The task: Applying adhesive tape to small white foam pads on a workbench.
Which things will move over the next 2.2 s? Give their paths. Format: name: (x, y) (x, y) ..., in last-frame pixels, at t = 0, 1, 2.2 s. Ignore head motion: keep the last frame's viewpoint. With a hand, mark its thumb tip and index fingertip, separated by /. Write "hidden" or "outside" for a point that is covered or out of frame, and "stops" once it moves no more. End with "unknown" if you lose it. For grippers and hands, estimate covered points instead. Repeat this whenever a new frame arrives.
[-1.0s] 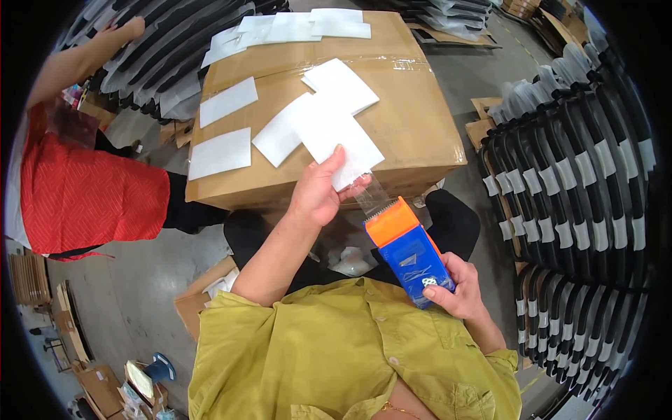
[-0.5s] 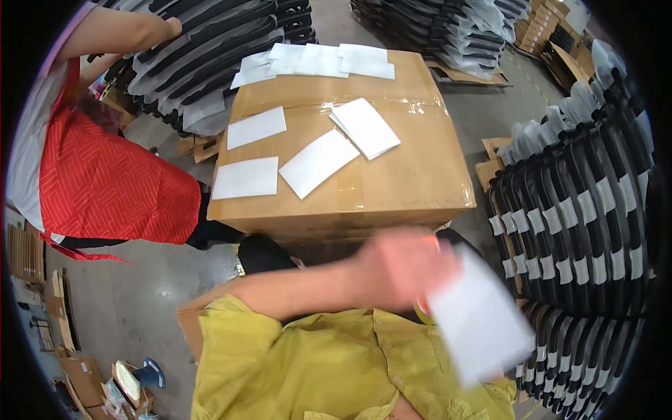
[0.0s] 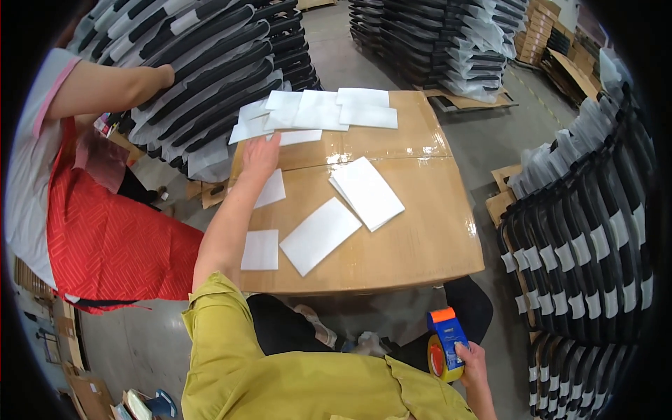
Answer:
white foam pad: (294, 136) (291, 151) (291, 151)
white foam pad: (369, 193) (396, 196) (449, 238)
left hand: (276, 148)/(275, 137) (400, 214)/(399, 205) (460, 290)/(455, 314)
right hand: (458, 345)/(453, 345) (457, 363)/(451, 356) (454, 386)/(461, 366)

